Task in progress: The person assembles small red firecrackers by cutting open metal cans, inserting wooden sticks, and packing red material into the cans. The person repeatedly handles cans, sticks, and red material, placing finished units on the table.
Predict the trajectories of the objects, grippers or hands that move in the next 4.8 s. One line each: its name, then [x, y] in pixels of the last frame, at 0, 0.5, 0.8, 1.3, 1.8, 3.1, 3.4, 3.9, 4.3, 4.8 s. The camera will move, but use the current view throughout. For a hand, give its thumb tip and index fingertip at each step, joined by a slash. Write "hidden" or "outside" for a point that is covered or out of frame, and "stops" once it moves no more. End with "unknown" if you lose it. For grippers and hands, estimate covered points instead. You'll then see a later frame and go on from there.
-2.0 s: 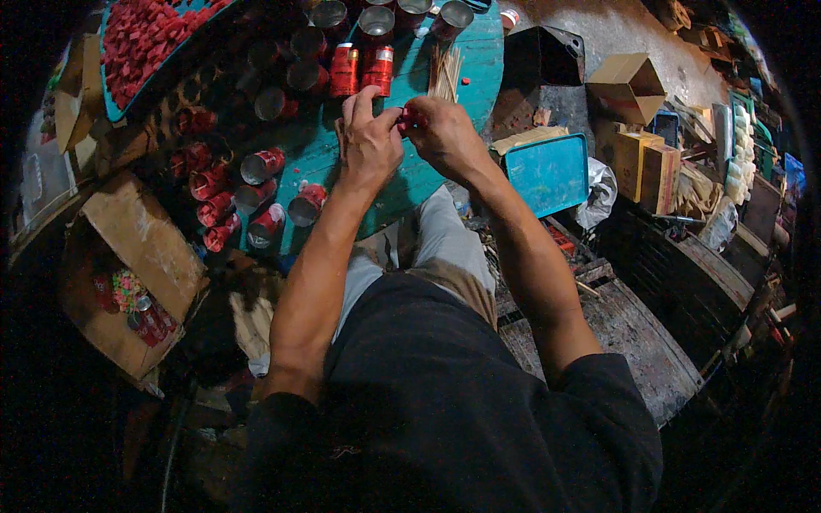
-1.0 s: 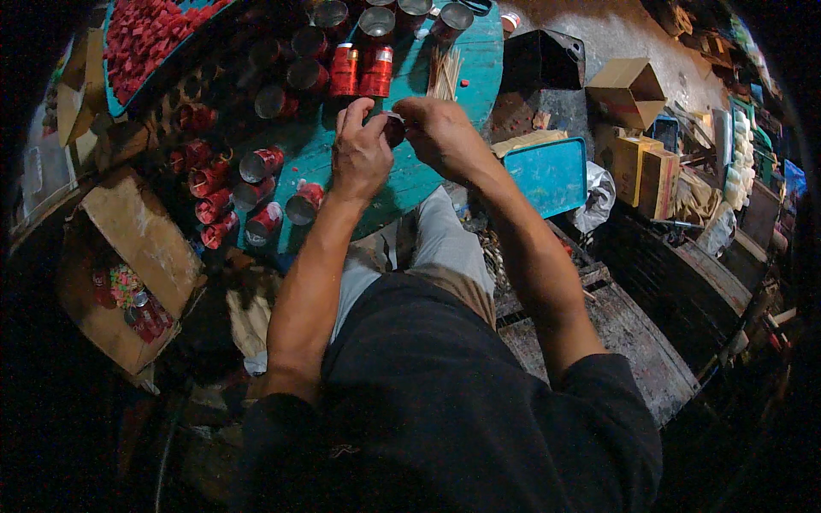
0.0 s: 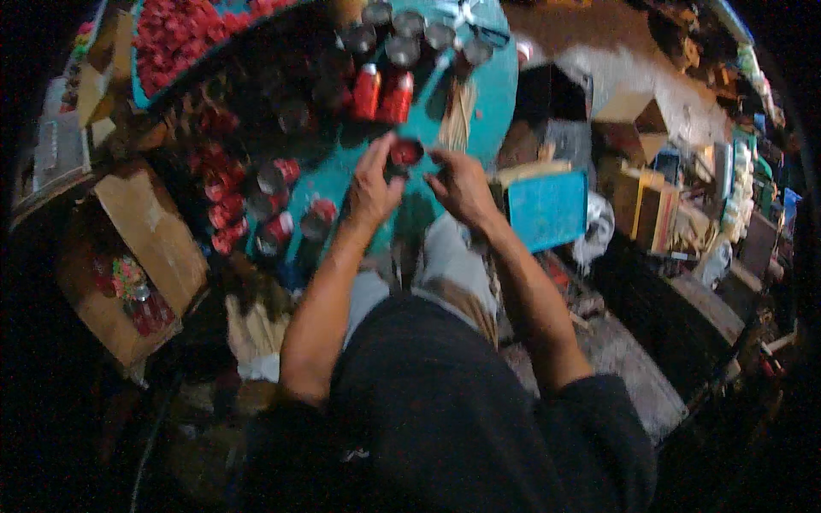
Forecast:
handful of red chunks: hidden hidden hidden [421, 12] [448, 133] [419, 138] [465, 134] [411, 145] [436, 142] [453, 140]
left hand: [398, 173]/[391, 132] [424, 169]/[392, 130] [427, 170]/[403, 128] [417, 168]/[394, 131] [405, 163]/[388, 124] [401, 168]/[406, 149] [409, 173]/[402, 151] [408, 167]/[397, 130] [416, 168]/[396, 126] [422, 168]/[399, 131]
right hand: [428, 179]/[432, 153] outside outside outside [463, 116]/[454, 116] [417, 149]/[408, 128] [454, 114]/[450, 104] [419, 154]/[418, 138] [438, 149]/[437, 138] [444, 149]/[447, 137]

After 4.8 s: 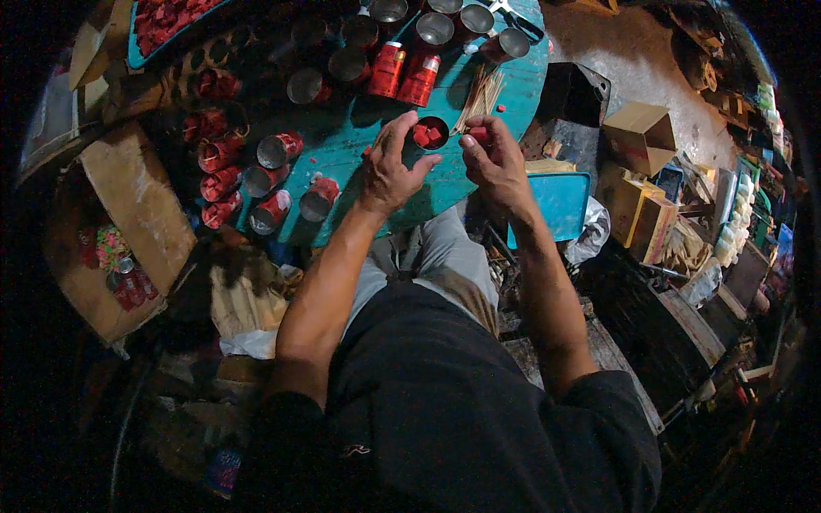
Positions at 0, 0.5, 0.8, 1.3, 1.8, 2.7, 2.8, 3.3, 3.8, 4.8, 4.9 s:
red open-top can: [428, 133] [429, 134] [425, 139] [434, 143] [557, 7] outside outside outside hidden hidden hidden
red open-top can: [475, 22] [475, 22] [475, 22] [475, 22] [472, 21] [466, 20] [465, 20] [402, 165] [389, 148] [385, 153] [393, 156]
thin pale stick: hidden hidden hidden hidden hidden hidden hidden hidden [441, 180] [425, 181] [424, 184]
handful of red chunks: [476, 133] [437, 131] [427, 135] [442, 135] outside outside outside hidden hidden hidden hidden
left hand: [435, 156]/[417, 115] [434, 157]/[415, 118] [427, 152]/[410, 115] [449, 151]/[431, 110] [539, 22]/outside [459, 39]/[456, 36] [460, 44]/[461, 38] [366, 155]/[376, 147] [349, 132]/[376, 126] [356, 138]/[367, 132] [368, 141]/[373, 133]
right hand: [462, 140]/[466, 127] [446, 133]/[437, 114] [443, 154]/[452, 125] [479, 148]/[481, 118] [552, 19]/outside [496, 134]/[495, 125] [476, 138]/[476, 131] [472, 118]/[482, 122] [460, 205]/[445, 193] [434, 191]/[424, 187] [433, 192]/[425, 187]

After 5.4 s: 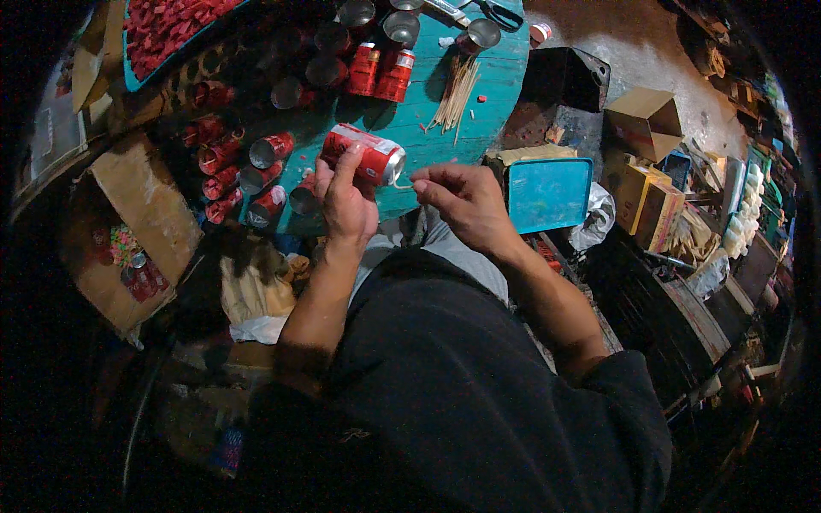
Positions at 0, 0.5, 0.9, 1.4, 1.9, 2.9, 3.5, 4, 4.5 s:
red open-top can: [363, 155] [360, 157] [355, 159] [364, 163] [371, 166] [393, 198] [382, 221] [388, 231] [399, 257]
thin pale stick: [403, 186] [394, 188] [397, 180] [400, 174] [408, 177] hidden [438, 215] [436, 234] [442, 272]
left hand: [347, 146]/[346, 134] [335, 149]/[345, 136] [329, 151]/[338, 138] [341, 156]/[351, 139] [352, 159]/[358, 143] [370, 196]/[400, 180] [328, 229]/[386, 216] [367, 236]/[398, 218] [368, 270]/[414, 242]
right hand: [417, 184]/[413, 181] [412, 197]/[422, 166] [403, 198]/[409, 182] [415, 184]/[413, 174] [418, 186]/[418, 174] [441, 219]/[443, 202] [451, 231]/[444, 218] [452, 243]/[446, 232] [445, 311]/[449, 262]

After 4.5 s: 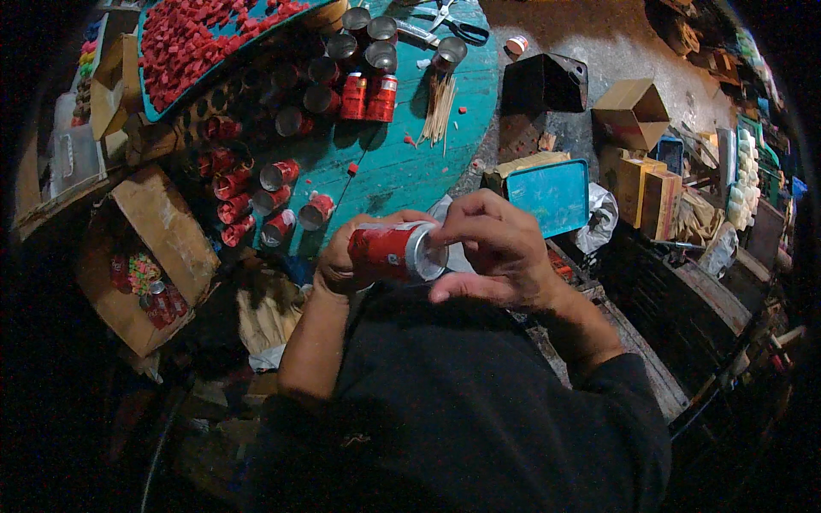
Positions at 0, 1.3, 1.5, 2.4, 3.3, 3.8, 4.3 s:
red open-top can: [396, 250] [429, 192] [430, 185] [402, 193] [381, 191] [376, 185] [382, 185]
thin pale stick: [432, 250] [472, 179] [453, 183] [368, 208] hidden hidden hidden
left hand: [369, 262]/[409, 237] [391, 216]/[414, 189] [398, 217]/[410, 192] [411, 219]/[370, 176] [404, 197]/[376, 168] [382, 192]/[364, 174] [381, 177]/[378, 170]
right hand: [440, 288]/[436, 239] [437, 212]/[467, 162] [438, 204]/[461, 152] [437, 171]/[428, 179] [433, 186]/[432, 197] [414, 200]/[415, 185] [396, 195]/[406, 181]

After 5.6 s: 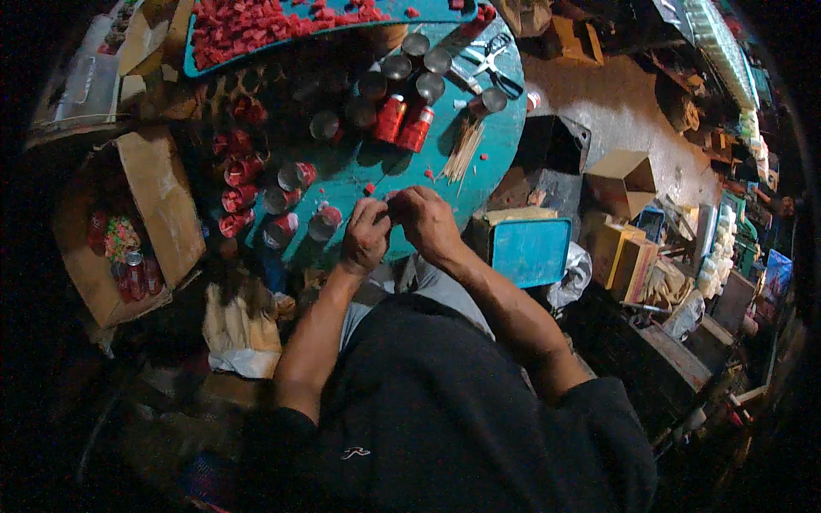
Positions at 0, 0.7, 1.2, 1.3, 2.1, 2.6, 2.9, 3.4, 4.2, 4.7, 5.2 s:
handful of red chunks: hidden hidden hidden hidden hidden [442, 135] [426, 186] [414, 187] [402, 196] [401, 204] [401, 204]
left hand: [383, 222]/[386, 218] [397, 224]/[399, 219] [418, 230]/[398, 198] [417, 233]/[382, 202] [407, 222]/[386, 196] [395, 209]/[392, 205] [385, 217]/[389, 204] [384, 216]/[390, 203] [398, 211]/[397, 211] [402, 221]/[377, 185] [410, 215]/[389, 175]
right hand: [398, 212]/[398, 203] [401, 53]/[408, 33] outside outside outside [442, 94]/[416, 106] [436, 163]/[417, 168] [422, 178]/[412, 179] outside outside outside

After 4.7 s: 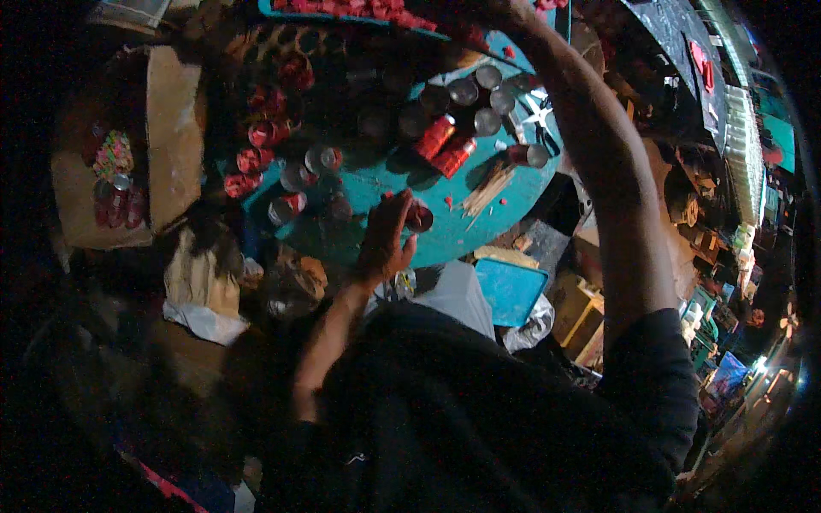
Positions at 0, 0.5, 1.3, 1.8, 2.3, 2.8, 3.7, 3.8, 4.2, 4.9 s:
red open-top can: [417, 217] [417, 217] [426, 209] [427, 209] [426, 206] [428, 202] [425, 206] stops
handful of red chunks: hidden hidden [466, 215] [466, 214] [446, 211] [439, 208] [431, 213] [428, 212] stops
left hand: [419, 235]/[415, 193] [429, 232]/[428, 188] [417, 221]/[427, 204] [422, 222]/[434, 210] [419, 222]/[425, 213] [422, 215]/[425, 208] [418, 214]/[429, 206] [417, 211]/[425, 203] [422, 206]/[431, 203] [419, 207]/[423, 203]
right hand: outside outside [477, 193]/[471, 190] [485, 199]/[478, 195] [465, 200]/[458, 194] [461, 201]/[453, 194] [449, 232]/[454, 226] [444, 230]/[449, 223] [459, 203]/[463, 198] [499, 93]/[516, 79]

